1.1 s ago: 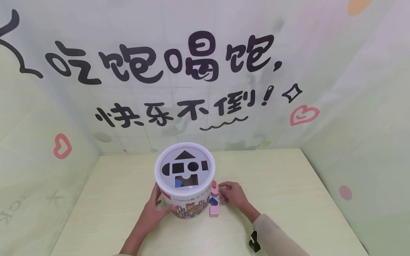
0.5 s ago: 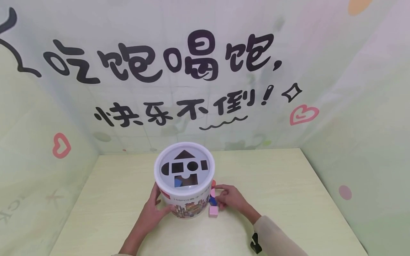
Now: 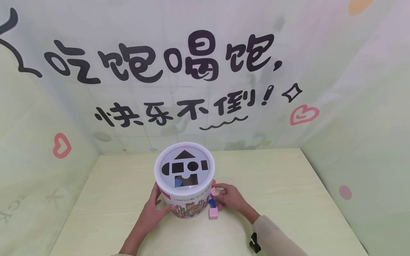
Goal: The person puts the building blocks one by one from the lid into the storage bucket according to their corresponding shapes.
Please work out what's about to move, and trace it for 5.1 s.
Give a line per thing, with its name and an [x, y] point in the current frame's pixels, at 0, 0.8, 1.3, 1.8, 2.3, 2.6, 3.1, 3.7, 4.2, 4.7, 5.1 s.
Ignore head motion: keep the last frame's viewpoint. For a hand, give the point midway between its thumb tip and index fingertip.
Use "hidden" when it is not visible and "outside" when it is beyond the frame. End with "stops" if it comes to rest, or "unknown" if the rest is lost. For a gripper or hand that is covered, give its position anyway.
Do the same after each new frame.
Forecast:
pink semicircle block: [213, 191] [215, 184] [216, 179] [217, 176] [217, 173] [220, 171] [218, 163] [202, 159] [187, 158] [175, 162] [167, 164]
right hand: [207, 191] [206, 185] [208, 180] [209, 177] [210, 175] [212, 173] [211, 164] [195, 162] [180, 160] [168, 165] [161, 167]

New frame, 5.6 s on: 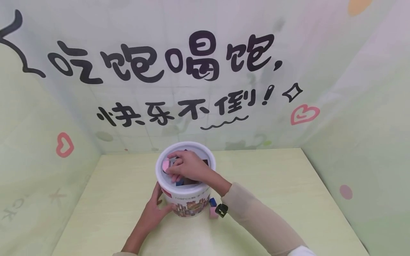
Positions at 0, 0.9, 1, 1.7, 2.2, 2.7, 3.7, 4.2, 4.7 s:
right hand: [160, 165] [185, 158] [188, 159] [207, 162] [211, 169] [212, 183] [209, 198] [207, 203] [207, 202]

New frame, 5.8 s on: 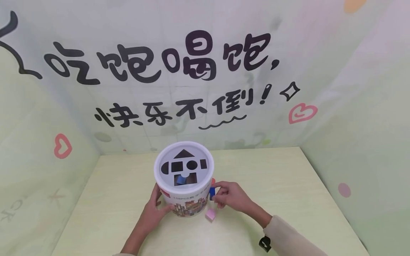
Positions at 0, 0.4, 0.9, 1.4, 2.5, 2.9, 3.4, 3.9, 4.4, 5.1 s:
blue rectangular block: [212, 193] [213, 189] [211, 188] [211, 185] [207, 163] [204, 160] [201, 163] [202, 162] [200, 161] [204, 160]
right hand: [207, 193] [206, 189] [206, 188] [206, 185] [201, 163] [199, 161] [199, 161] [197, 161] [193, 163] [197, 161]

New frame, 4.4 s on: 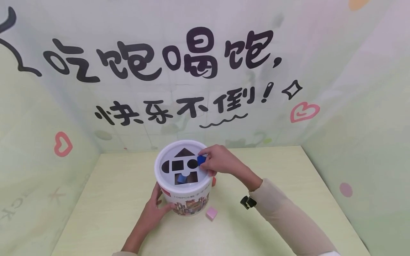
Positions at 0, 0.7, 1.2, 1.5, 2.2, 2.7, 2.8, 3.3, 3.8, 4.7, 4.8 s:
right hand: [193, 162] [198, 160] [199, 160] [198, 159] [205, 156] [212, 159] [213, 161] [212, 174] [210, 186] [206, 204] [205, 206]

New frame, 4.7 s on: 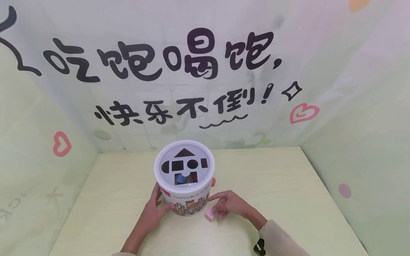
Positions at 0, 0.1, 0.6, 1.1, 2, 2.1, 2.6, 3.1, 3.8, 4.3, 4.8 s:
pink cube block: [210, 214] [210, 214] [211, 214] [211, 213] [213, 209] [212, 209] [208, 207] [205, 204] [202, 202] [199, 194] [193, 187]
right hand: [205, 205] [205, 207] [204, 213] [205, 214] [206, 211] [206, 211] [200, 210] [197, 205] [194, 203] [192, 197] [186, 189]

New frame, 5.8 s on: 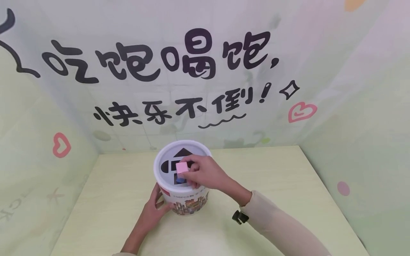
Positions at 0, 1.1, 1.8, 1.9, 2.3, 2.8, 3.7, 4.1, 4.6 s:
right hand: [174, 170] [168, 165] [175, 158] [178, 156] [188, 153] [196, 151] [209, 152] [209, 158] [206, 170]

